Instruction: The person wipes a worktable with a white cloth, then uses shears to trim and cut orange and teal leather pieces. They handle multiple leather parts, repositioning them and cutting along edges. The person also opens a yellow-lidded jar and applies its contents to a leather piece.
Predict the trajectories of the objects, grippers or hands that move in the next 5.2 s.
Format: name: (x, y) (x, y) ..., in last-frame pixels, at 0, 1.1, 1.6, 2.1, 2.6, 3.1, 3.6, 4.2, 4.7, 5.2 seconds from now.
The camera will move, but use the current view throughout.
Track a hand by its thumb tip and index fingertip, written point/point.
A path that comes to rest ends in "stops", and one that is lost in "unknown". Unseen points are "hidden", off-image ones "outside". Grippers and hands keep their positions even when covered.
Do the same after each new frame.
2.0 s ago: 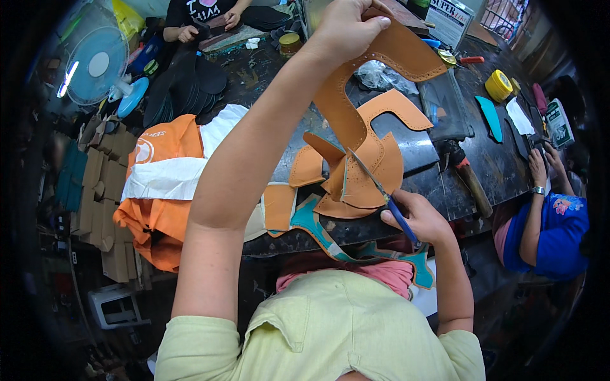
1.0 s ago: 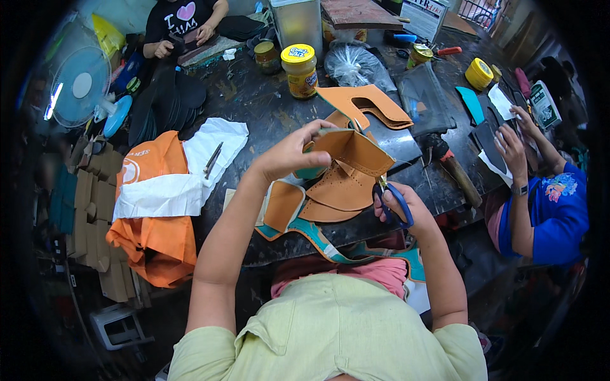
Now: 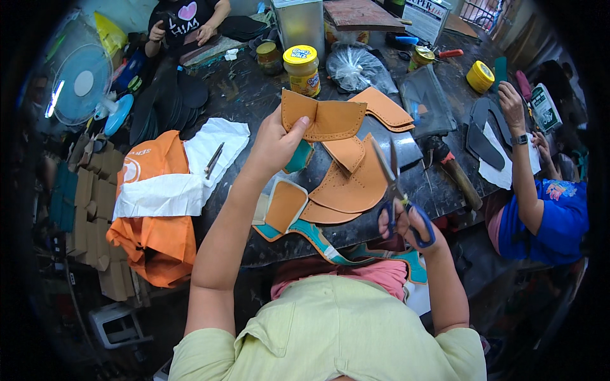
blue-handled shears: (400, 195) (363, 184) (341, 178) (406, 141) (416, 156) (397, 212) (392, 210) (423, 200) (407, 219) (386, 206)
folded orange and teal leather heel piece: (299, 156) (299, 156) (299, 156) (299, 156) (299, 156) (299, 156) (299, 156) (299, 156) (299, 156) (305, 144)
folded orange and teal leather heel piece: (321, 118) (293, 98) (289, 108) (346, 169) (366, 196) (356, 184) (349, 183) (264, 137) (259, 135) (259, 135)
left hand: (307, 119)/(307, 111) (284, 106)/(301, 107) (286, 113)/(302, 112) (341, 153)/(348, 145) (364, 189)/(369, 176) (351, 179)/(357, 162) (345, 176)/(351, 159) (265, 129)/(255, 108) (306, 165)/(307, 158) (295, 146)/(296, 135)
right hand: (406, 205)/(381, 212) (367, 195)/(357, 214) (338, 188)/(331, 205) (374, 166)/(382, 157) (389, 185)/(396, 175) (391, 234)/(393, 226) (380, 229)/(385, 217) (410, 212)/(417, 217) (398, 231)/(407, 237) (388, 221)/(379, 231)

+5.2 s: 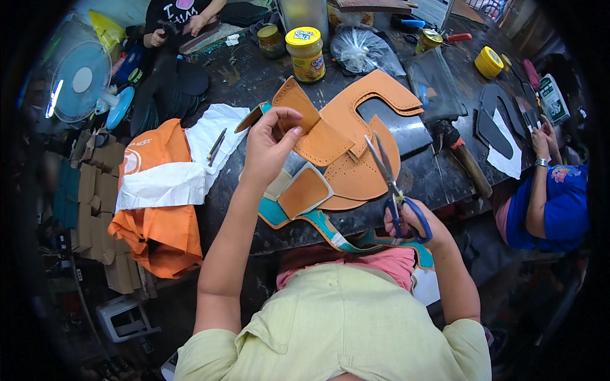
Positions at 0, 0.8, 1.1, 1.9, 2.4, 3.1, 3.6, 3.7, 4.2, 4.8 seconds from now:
blue-handled shears: (396, 192) (423, 154) (399, 168) (372, 134) (387, 138) (368, 191) (372, 193) (372, 193) (376, 196) (390, 181)
folded orange and teal leather heel piece: (310, 124) (367, 160) (314, 118) (316, 148) (327, 163) (313, 155) (315, 155) (316, 155) (317, 157) (310, 151)
left hand: (300, 130)/(300, 118) (350, 163)/(350, 145) (310, 132)/(311, 115) (310, 156)/(307, 140) (341, 168)/(331, 145) (328, 157)/(314, 143) (329, 157)/(315, 143) unknown
right hand: (398, 207)/(388, 218) (385, 186)/(398, 166) (397, 186)/(379, 194) (335, 165)/(346, 159) (361, 163)/(370, 154) (357, 216)/(367, 208) (360, 215)/(371, 209) (362, 215)/(374, 212) (366, 214)/(378, 215) (377, 197)/(389, 200)

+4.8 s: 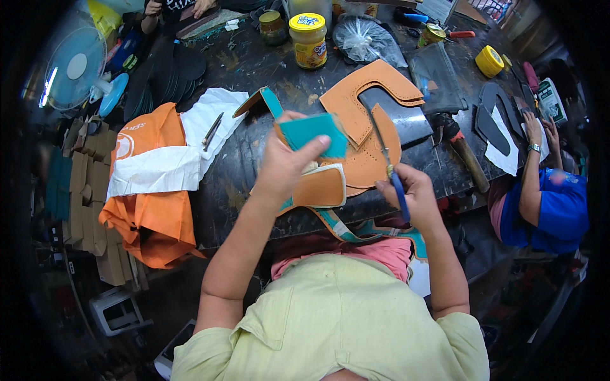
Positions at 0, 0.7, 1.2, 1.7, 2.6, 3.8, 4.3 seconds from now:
blue-handled shears: (391, 170) (438, 169) (391, 208) (361, 195) (355, 195) (439, 177) (433, 155)
folded orange and teal leather heel piece: (313, 135) (247, 127) stops
pair of orange leather tabs on cream backing: (313, 179) (308, 172) (302, 129) (309, 134) (311, 137) (184, 106) (188, 106)
left hand: (322, 138)/(306, 122) (312, 197)/(290, 186) (290, 135)/(286, 138) (291, 139)/(289, 138) (293, 141)/(291, 140) (172, 104)/(160, 85) (277, 122)/(274, 97)
right hand: (377, 186)/(389, 189) (433, 181)/(452, 187) (391, 226)/(412, 212) (362, 213)/(382, 195) (359, 216)/(377, 200) (433, 187)/(449, 192) (434, 174)/(446, 171)

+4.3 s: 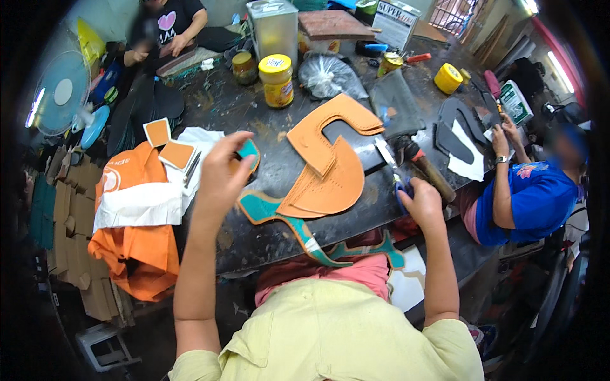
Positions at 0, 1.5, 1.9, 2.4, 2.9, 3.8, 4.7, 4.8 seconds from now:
half-round orange leather piece: (331, 183) (380, 185) (372, 171) (363, 148) (369, 119) stops
half-round orange leather piece: (297, 203) (312, 190) (300, 201) (329, 160) (344, 115) stops
long teal and orange leather strip: (311, 246) (311, 246) (311, 246) (311, 246) (317, 252) (385, 231) (253, 222) (251, 224)
cream lining sheet: (408, 281) (408, 281) (408, 281) (408, 281) (408, 281) (405, 274) (290, 187) (291, 185)
left hand: (251, 159)/(247, 136) (303, 184)/(293, 180) (283, 191)/(288, 192) (301, 176)/(288, 140) (301, 262)/(329, 230) (250, 154)/(263, 130) (247, 102)/(257, 87) (246, 100)/(256, 77)
right hand: (399, 193)/(411, 188) (411, 170)/(413, 166) (404, 164)/(404, 163) (375, 137)/(386, 115) (371, 257)/(376, 244) (408, 259)/(404, 234) (403, 177)/(409, 161) (408, 188)/(416, 172)

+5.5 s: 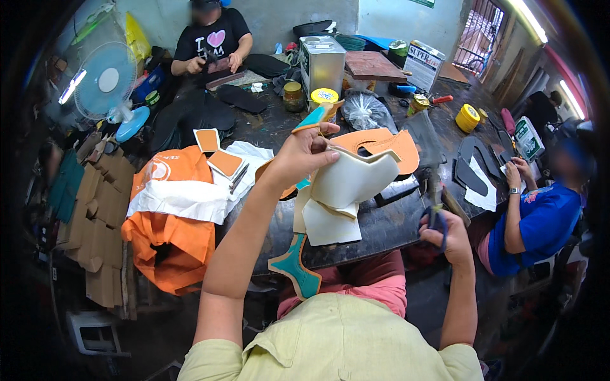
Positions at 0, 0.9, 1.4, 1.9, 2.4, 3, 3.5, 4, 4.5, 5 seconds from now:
blue-handled shears: (437, 210) (381, 187) (400, 206) (405, 223) (397, 197) (410, 212) (407, 211) stops
cream lining sheet: (343, 190) (332, 192) (345, 190) (365, 191) (358, 190) (342, 173) (422, 179) (445, 301) (436, 302) (443, 278)
left hand: (338, 156)/(338, 133) (316, 164)/(316, 157) (332, 139)/(337, 143) (366, 138)/(368, 145) (356, 135)/(358, 142) (311, 109)/(321, 116) (407, 140)/(414, 145) (250, 140)/(252, 139) (285, 199)/(280, 197) (274, 139)/(267, 140)
right hand: (423, 235)/(425, 223) (375, 206)/(386, 197) (394, 229)/(399, 216) (404, 235)/(406, 234) (392, 209)/(400, 212) (419, 222)/(423, 207) (417, 199)/(428, 176) (460, 281)/(461, 270) (457, 300)/(471, 279) (440, 256)/(440, 252)

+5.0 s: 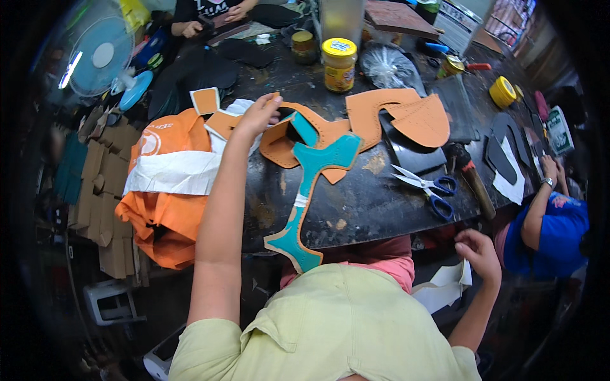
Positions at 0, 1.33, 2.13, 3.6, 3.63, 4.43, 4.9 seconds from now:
blue-handled shears: (427, 188) (440, 217) (429, 200) (379, 202) (378, 200) (375, 189) (442, 166)
long teal and orange leather strip: (291, 106) (371, 171) (367, 173) (355, 194) (355, 195) (363, 193) (370, 208)
left hand: (280, 96)/(273, 97) (323, 171)/(334, 163) (351, 131)/(324, 94) (330, 149)/(322, 142) (330, 150)/(323, 143) (336, 160)/(336, 147) (347, 168)/(338, 129)
right hand: (458, 248)/(458, 243) (424, 231)/(434, 225) (418, 208)/(416, 204) (393, 205)/(372, 233) (393, 202)/(371, 232) (384, 192)/(369, 216) (412, 181)/(420, 169)

